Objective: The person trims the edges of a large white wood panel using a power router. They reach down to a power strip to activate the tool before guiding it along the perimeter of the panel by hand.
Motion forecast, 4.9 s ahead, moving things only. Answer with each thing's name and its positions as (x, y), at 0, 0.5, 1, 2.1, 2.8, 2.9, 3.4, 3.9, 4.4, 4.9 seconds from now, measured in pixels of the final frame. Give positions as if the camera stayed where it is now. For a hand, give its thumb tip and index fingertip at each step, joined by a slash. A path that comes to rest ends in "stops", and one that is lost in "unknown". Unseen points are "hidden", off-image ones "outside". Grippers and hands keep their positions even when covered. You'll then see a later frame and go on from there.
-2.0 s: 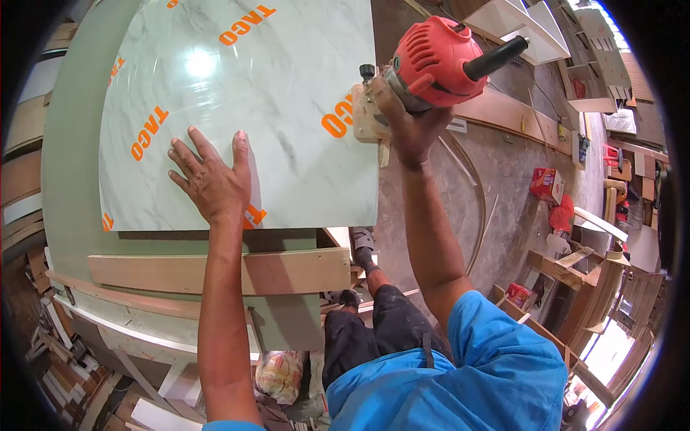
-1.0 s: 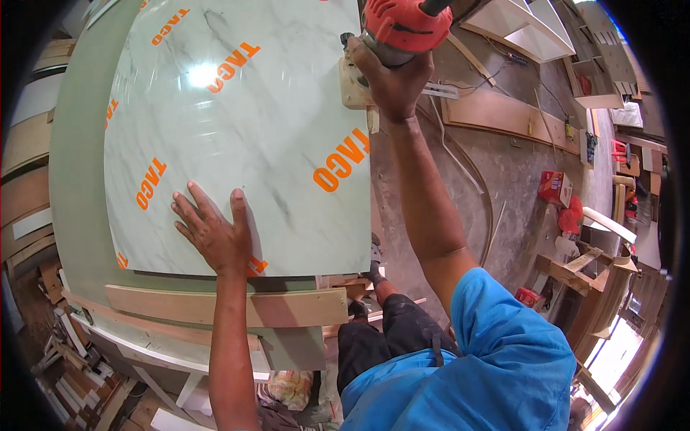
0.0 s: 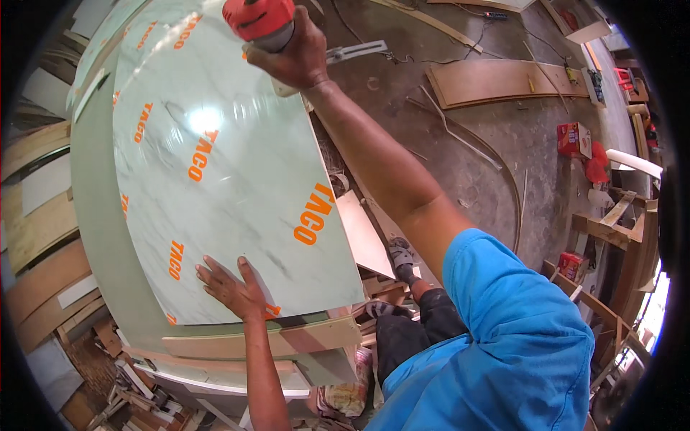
red power router: (265, 30) (274, 24) (296, 32) outside outside outside outside outside outside outside
right hand: (252, 46)/(280, 15) (245, 58)/(271, 19) (267, 60)/(284, 28) (255, 9)/outside outside outside outside outside outside outside

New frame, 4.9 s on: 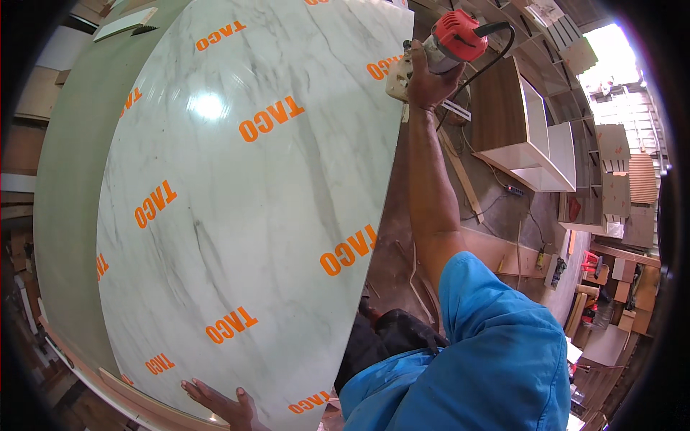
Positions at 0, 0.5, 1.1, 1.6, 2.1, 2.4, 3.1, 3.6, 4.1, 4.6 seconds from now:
red power router: (446, 48) (443, 44) (447, 57) (449, 30) (446, 13) (445, 8) outside outside stops
left hand: (241, 390)/(195, 381) (224, 363)/(187, 369) (192, 268)/(160, 291) (192, 275)/(161, 294) (190, 278)/(161, 293) stops
right hand: (414, 45)/(449, 47) (411, 42)/(446, 40) (415, 52)/(448, 52) (420, 27)/(445, 26) (421, 9)/(449, 10) (421, 4)/(449, 4) outside outside stops

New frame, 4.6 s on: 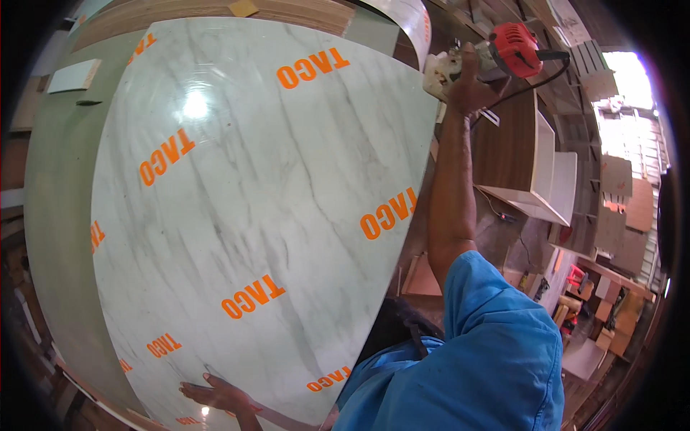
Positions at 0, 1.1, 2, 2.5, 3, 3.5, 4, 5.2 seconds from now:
red power router: (497, 57) (574, 148) (588, 179) (585, 259) (575, 361) (547, 367) (468, 403) (408, 421)
white marble-patterned panel: (249, 239) (216, 250) (188, 305) (160, 252) (203, 242) (195, 259) stops
left hand: (203, 374)/(182, 385) (307, 371)/(306, 355) outside (161, 425)/(155, 410) (138, 379)/(138, 364) (132, 368)/(128, 368) (283, 354)/(230, 347) (296, 355)/(238, 356)
right hand: (466, 47)/(501, 51) (555, 134)/(554, 138) (580, 169)/(569, 166) (581, 254)/(575, 250) (576, 354)/(578, 346) (541, 367)/(546, 356) (449, 407)/(465, 397) (379, 418)/(398, 412)

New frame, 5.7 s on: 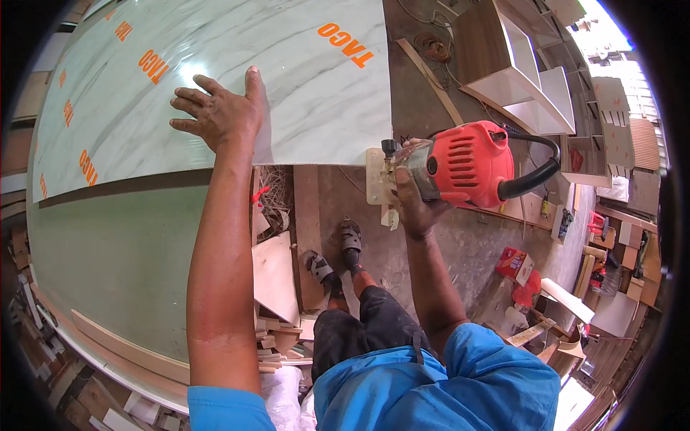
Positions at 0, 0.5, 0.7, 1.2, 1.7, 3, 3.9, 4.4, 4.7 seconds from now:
red power router: (451, 167) (452, 161) (452, 155) (452, 148) (452, 128) (435, 38) outside outside outside
right hand: (395, 169)/(421, 154) (395, 161)/(421, 145) (396, 158)/(422, 141) (397, 148)/(431, 130) (404, 128)/(432, 112) (391, 42)/(432, 31) outside outside outside

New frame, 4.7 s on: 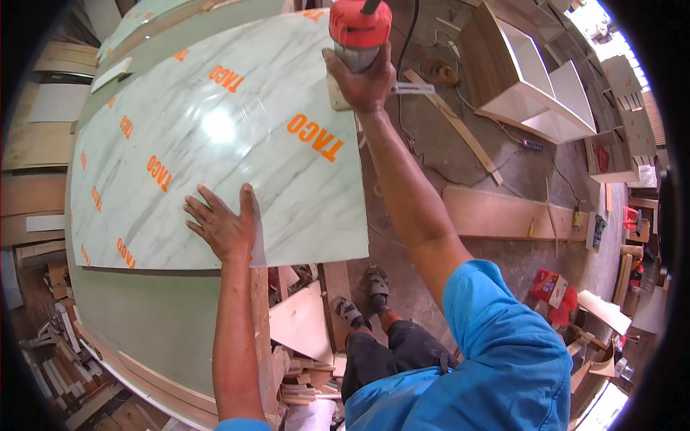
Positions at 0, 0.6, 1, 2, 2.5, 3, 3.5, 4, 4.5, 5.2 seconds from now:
red power router: (358, 39) (365, 51) (378, 70) (369, 24) outside outside outside outside outside outside
left hand: (246, 191)/(196, 190) (235, 124)/(209, 128) (258, 32)/(238, 29) (265, 25)/(249, 32) stops
right hand: (324, 58)/(366, 33) (331, 68)/(361, 46) (333, 84)/(354, 63) (335, 36)/(356, 25) (332, 11)/outside (326, 1)/outside outside outside outside outside

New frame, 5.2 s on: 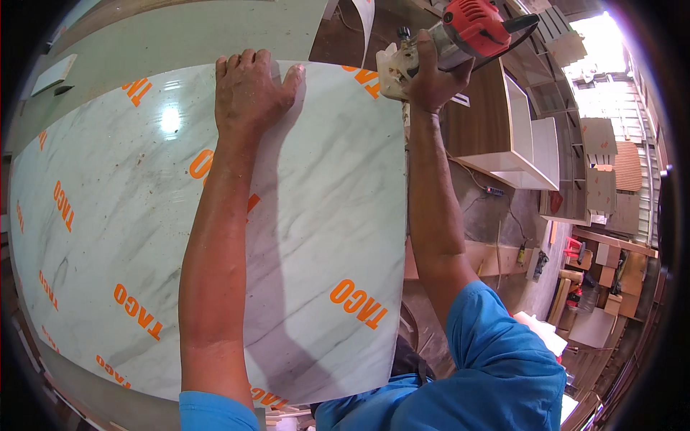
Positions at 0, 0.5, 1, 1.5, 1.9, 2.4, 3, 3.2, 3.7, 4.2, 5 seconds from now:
red power router: (460, 39) (501, 110) (520, 229) (544, 217) (549, 237) (561, 301) (556, 273) (552, 270) (539, 334) (511, 352) (454, 414)
white marble-patterned panel: (187, 226) (187, 226) (187, 226) (163, 258) (226, 348) (290, 387) (274, 384) (285, 392) (276, 387) (203, 301) (207, 360)
left hand: (297, 68)/(264, 63) (295, 105)/(259, 93) (393, 306)/(385, 287) (355, 315)/(354, 290) (351, 414)/(350, 397) outside/(360, 428) outside outside outside (194, 424)/(197, 410) (210, 402)/(177, 402)
right hand: (422, 35)/(458, 31) (474, 114)/(498, 104) (511, 236)/(515, 225) (535, 230)/(537, 211) (539, 251)/(540, 233) (548, 317)/(551, 297) (547, 286)/(548, 268) (542, 285)/(541, 265) (525, 347)/(530, 331) (498, 365)/(503, 351) (431, 423)/(443, 409)

